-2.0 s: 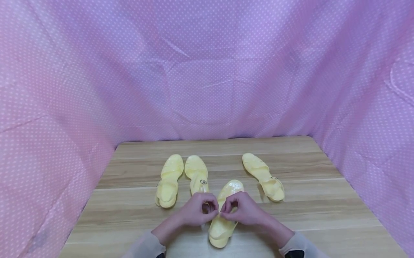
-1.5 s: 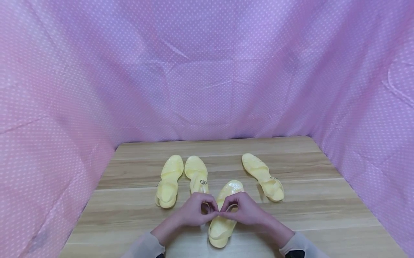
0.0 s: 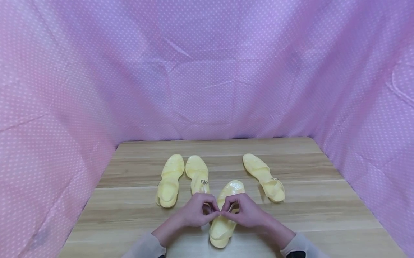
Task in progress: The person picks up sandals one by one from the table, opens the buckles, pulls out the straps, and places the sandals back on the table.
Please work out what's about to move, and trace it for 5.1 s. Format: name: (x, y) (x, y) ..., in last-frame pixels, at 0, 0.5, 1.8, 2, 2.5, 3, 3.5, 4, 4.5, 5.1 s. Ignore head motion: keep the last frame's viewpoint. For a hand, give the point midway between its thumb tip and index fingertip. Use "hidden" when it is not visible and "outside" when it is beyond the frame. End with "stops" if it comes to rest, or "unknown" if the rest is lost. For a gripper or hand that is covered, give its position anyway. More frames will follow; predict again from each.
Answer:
pale yellow jelly sandal: (226, 214) (226, 214) (227, 214) (227, 213) (229, 210) (226, 179) stops
pale yellow jelly sandal: (264, 177) (264, 177) (264, 177) (264, 177) (264, 177) (264, 177) (264, 176) (264, 177) (254, 175) (217, 220)
left hand: (218, 217) (216, 216) (216, 215) (218, 217) (222, 232) (228, 199) (242, 188) (253, 179) (248, 177) (213, 226)
right hand: (221, 218) (222, 219) (224, 220) (223, 217) (231, 188) (222, 160) (259, 167) (266, 183) (262, 190) (232, 230)

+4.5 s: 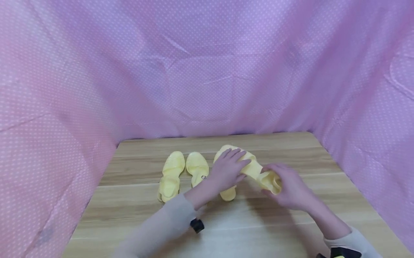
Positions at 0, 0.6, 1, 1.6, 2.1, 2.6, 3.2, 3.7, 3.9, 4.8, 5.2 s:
pale yellow jelly sandal: (254, 170) (219, 215) (218, 224) (218, 223) (218, 223) (218, 224) (216, 223) stops
left hand: (247, 172) (215, 220) (213, 233) (232, 223) (231, 224) (229, 224) (229, 220) (226, 220) stops
right hand: (262, 184) (233, 224) (234, 225) (236, 222) (234, 223) (230, 224) (226, 219) stops

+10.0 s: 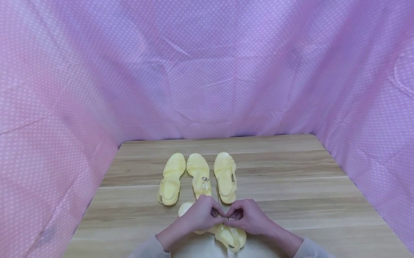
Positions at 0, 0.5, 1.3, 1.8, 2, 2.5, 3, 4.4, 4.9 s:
left hand: (226, 223) (226, 220) (225, 222) (224, 222) (224, 221) (223, 223) (225, 225) (223, 221) (228, 210)
right hand: (224, 224) (224, 224) (224, 225) (224, 225) (224, 224) (223, 225) (223, 225) (223, 222) (227, 212)

